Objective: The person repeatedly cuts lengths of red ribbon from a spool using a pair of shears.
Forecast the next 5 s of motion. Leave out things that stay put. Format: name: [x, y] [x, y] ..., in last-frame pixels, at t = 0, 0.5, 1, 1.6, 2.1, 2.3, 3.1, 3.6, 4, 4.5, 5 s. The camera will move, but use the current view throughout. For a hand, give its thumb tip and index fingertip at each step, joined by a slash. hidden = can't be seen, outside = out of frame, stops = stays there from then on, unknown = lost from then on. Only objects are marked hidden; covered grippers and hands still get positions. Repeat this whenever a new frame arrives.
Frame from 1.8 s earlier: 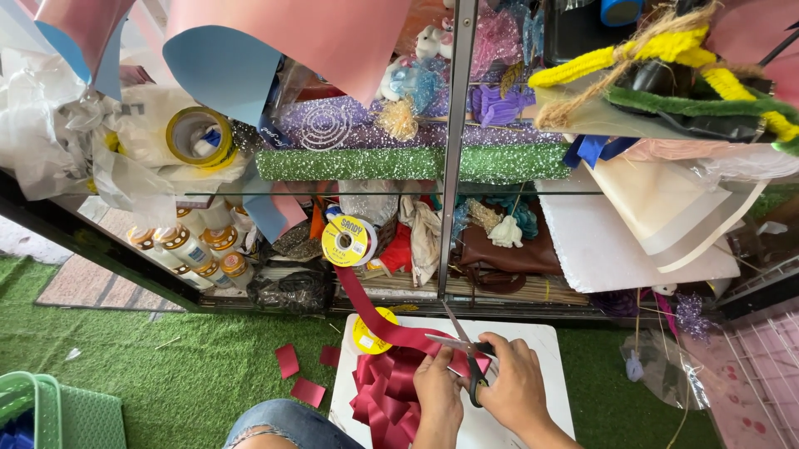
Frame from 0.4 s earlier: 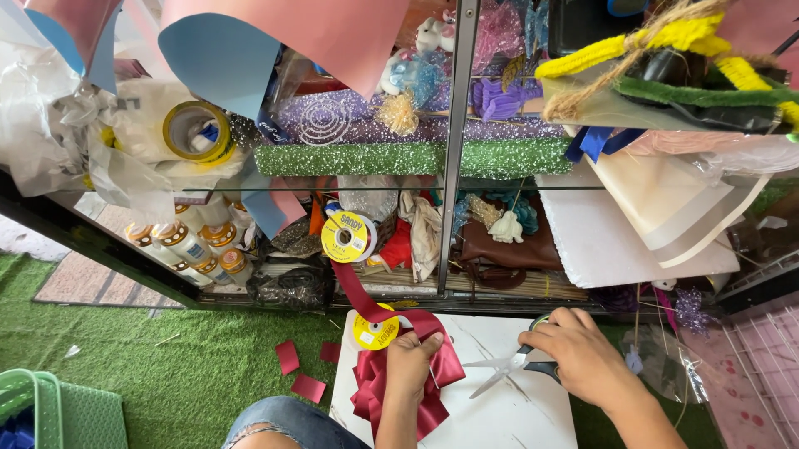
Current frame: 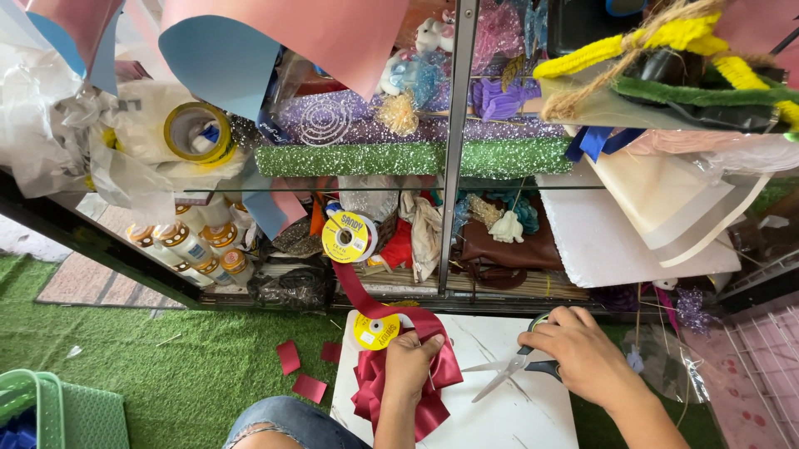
black-handled shears: [517, 363] [516, 366] [490, 377] [495, 376] [493, 378] [502, 401] [492, 335] [489, 333] [501, 326] [536, 350] [509, 325]
small printed card: [441, 360] [443, 362] [443, 367] [448, 366] [451, 366] [445, 360] [465, 369] [477, 376] [474, 359] [549, 396] [490, 358]
long red satin ribbon strand: [406, 314] [410, 318] [409, 320] [411, 318] [413, 317] [407, 319] [416, 308] [413, 312] [410, 305] [447, 313] [421, 321]
left hand: [441, 336]/[412, 351] [444, 339]/[411, 352] [446, 341]/[430, 353] [446, 340]/[445, 343] [449, 339]/[438, 350] [439, 333]/[431, 344] [459, 344]/[452, 328] [415, 366]/[419, 360] [467, 345]/[469, 342] [453, 345]/[440, 347] [472, 346]/[485, 350]
right hand: [576, 350]/[521, 340] [565, 353]/[516, 346] [527, 357]/[489, 360] [527, 364]/[499, 361] [524, 366]/[496, 364] [523, 379]/[505, 384] [478, 359]/[481, 339] [486, 366]/[486, 343] [487, 350]/[488, 336] [563, 372]/[555, 373] [501, 349]/[500, 336]

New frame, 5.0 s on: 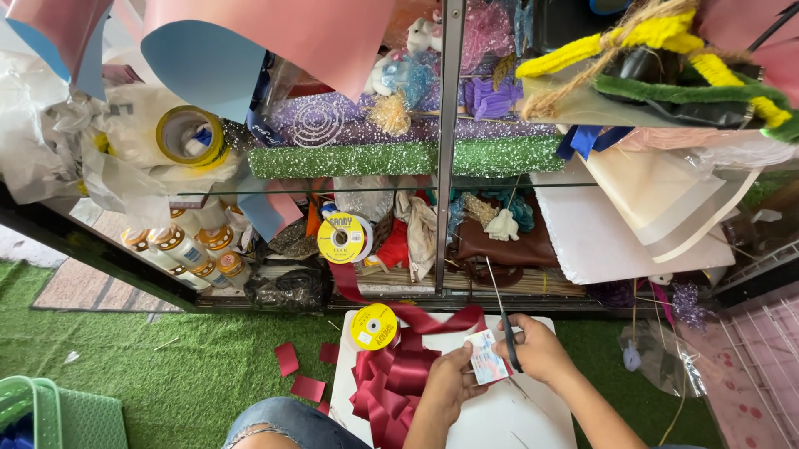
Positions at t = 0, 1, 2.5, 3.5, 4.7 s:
black-handled shears: [506, 323] [506, 315] [498, 330] [503, 320] [483, 343]
small printed card: [487, 357] [469, 352] [467, 356] [479, 370] [456, 348]
left hand: [469, 345]/[482, 349] [463, 345]/[461, 343] [459, 343]/[466, 337] [478, 359]/[482, 350] [452, 338]/[444, 353]
right hand: [498, 347]/[497, 334] [497, 342]/[498, 320] [482, 359]/[489, 343] [487, 348]/[494, 327] [458, 376]/[490, 334]

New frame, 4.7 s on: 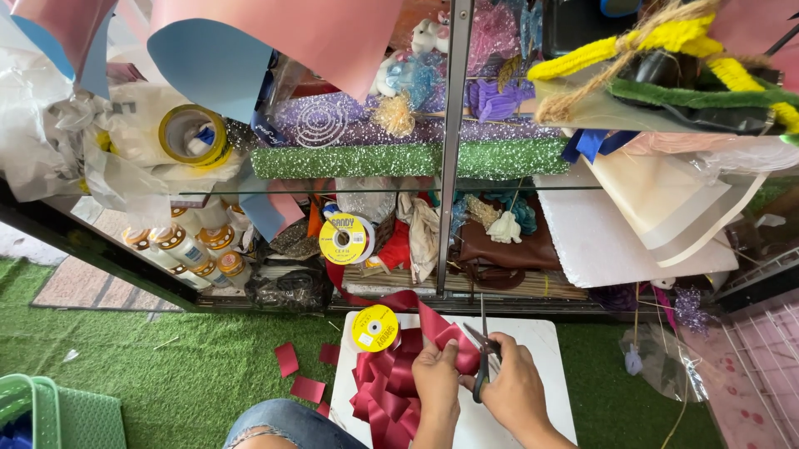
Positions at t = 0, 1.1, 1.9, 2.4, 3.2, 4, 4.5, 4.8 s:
black-handled shears: [484, 345] [485, 351] [504, 331] [497, 341] [481, 349] [520, 370] [489, 380] [491, 382]
small printed card: [457, 350] [458, 354] [461, 351] [461, 350] [456, 352] [445, 367] stops
long red satin ribbon strand: [418, 307] [408, 313] [410, 312] [410, 325] [410, 327] [409, 311] stops
left hand: [453, 341]/[445, 356] [452, 342]/[450, 336] [453, 340]/[445, 342] [446, 342]/[444, 343] [448, 343]/[442, 343] [442, 346]/[438, 341] [444, 350]/[439, 348] [444, 351]/[436, 350]
right hand: [459, 379]/[492, 337] [467, 386]/[490, 343] [476, 355]/[490, 339] [460, 374]/[487, 335] [461, 373]/[477, 337] [584, 367]/[526, 352] [531, 361]/[492, 363] [525, 362]/[493, 363]

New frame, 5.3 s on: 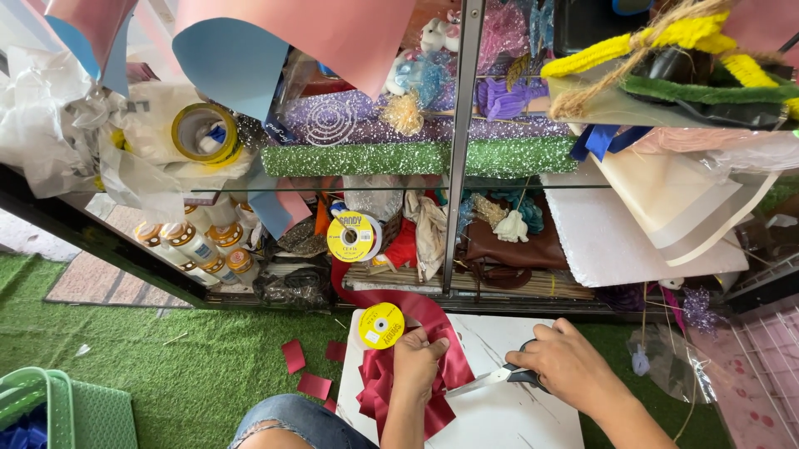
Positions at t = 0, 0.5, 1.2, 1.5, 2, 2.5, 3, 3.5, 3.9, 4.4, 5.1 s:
black-handled shears: [501, 374] [502, 379] [520, 332] [498, 338] [548, 358] [515, 327] [513, 328] [512, 330] [520, 320] [517, 326] [491, 342]
small printed card: [452, 363] [458, 367] [465, 368] [480, 364] [566, 406] [492, 355] [487, 357] [486, 350] [490, 356] [476, 353] [472, 352]
long red satin ribbon strand: [418, 306] [422, 307] [422, 306] [427, 306] [454, 335] [432, 300] [434, 302] [426, 299] [427, 307] [426, 310] [420, 305]
left hand: [449, 342]/[438, 343] [455, 345]/[448, 346] [460, 352]/[466, 333] [466, 357]/[447, 330] [445, 361]/[443, 352] [488, 353]/[491, 347] [486, 357]/[488, 347] [479, 351]/[483, 350] [475, 353]/[488, 349] [470, 344]/[463, 356] [467, 348]/[461, 356]
right hand: [538, 360]/[510, 361] [531, 365]/[508, 364] [510, 367]/[516, 324] [483, 365]/[488, 347] [577, 378]/[567, 380] [495, 349]/[506, 339] [491, 349]/[503, 338] [491, 357]/[499, 336] [500, 349]/[509, 331] [485, 355]/[503, 334] [484, 377]/[498, 339]

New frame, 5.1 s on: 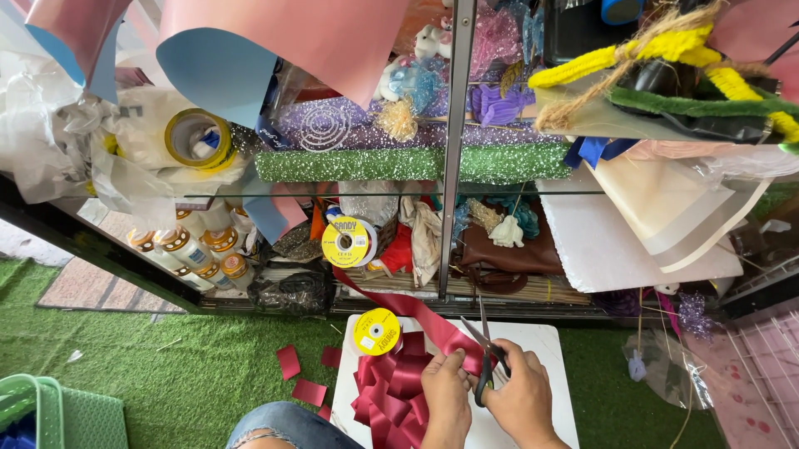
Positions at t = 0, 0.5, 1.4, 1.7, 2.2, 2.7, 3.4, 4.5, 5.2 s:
black-handled shears: [487, 347] [483, 350] [512, 373] [498, 378] [496, 382] [498, 382] [498, 381] [496, 336] [535, 367]
small printed card: [468, 357] [462, 356] [452, 364] [451, 366] [450, 365] [452, 366] [455, 366] [474, 372] [560, 421]
long red satin ribbon strand: [416, 309] [412, 310] [420, 310] [419, 311] [420, 312] [424, 303] [423, 309] [429, 310] [448, 325]
left hand: [462, 352]/[457, 360] [452, 347]/[450, 350] [445, 344]/[420, 358] [445, 346]/[422, 359] [444, 347]/[421, 359] [446, 346]/[448, 351] [447, 345]/[429, 360] [462, 349]/[465, 349] [438, 360]/[431, 354]
right hand: [479, 382]/[493, 344] [470, 383]/[490, 345] [566, 370]/[517, 357] [543, 364]/[503, 362] [547, 378]/[501, 368] [543, 382]/[504, 372] [540, 380]/[506, 371] [486, 361]/[485, 339] [564, 387]/[557, 388]

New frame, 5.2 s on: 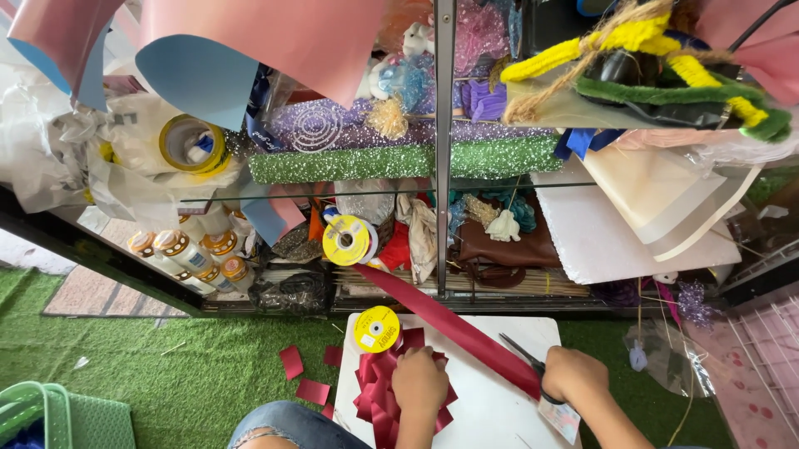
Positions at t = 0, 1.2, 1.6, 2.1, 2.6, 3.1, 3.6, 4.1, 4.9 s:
black-handled shears: [534, 363] [502, 328] [508, 323] [512, 325] [508, 322] [500, 333] [481, 345] [479, 348] [529, 349]
small printed card: [561, 415] [485, 364] [481, 364] [483, 353] [490, 369] [468, 360] [467, 358] [464, 362] [452, 364]
long red satin ribbon strand: [447, 323] [416, 331] [416, 331] [417, 323] [421, 325] [400, 333] [401, 331] [398, 333] [391, 328]
left hand: [439, 359]/[431, 353] [480, 357]/[480, 359] [478, 358]/[476, 360] [477, 353]/[494, 365] [456, 338]/[480, 359] [465, 351]/[465, 353] [458, 347]/[458, 353] [454, 346]/[454, 354] [444, 339]/[447, 347]
right hand: [564, 382]/[557, 383] [493, 352]/[494, 337] [494, 345]/[496, 331] [490, 352]/[497, 332] [495, 357]/[499, 338] [477, 355]/[493, 344] [475, 374]/[489, 344] [467, 377]/[488, 346] [569, 366]/[538, 332]

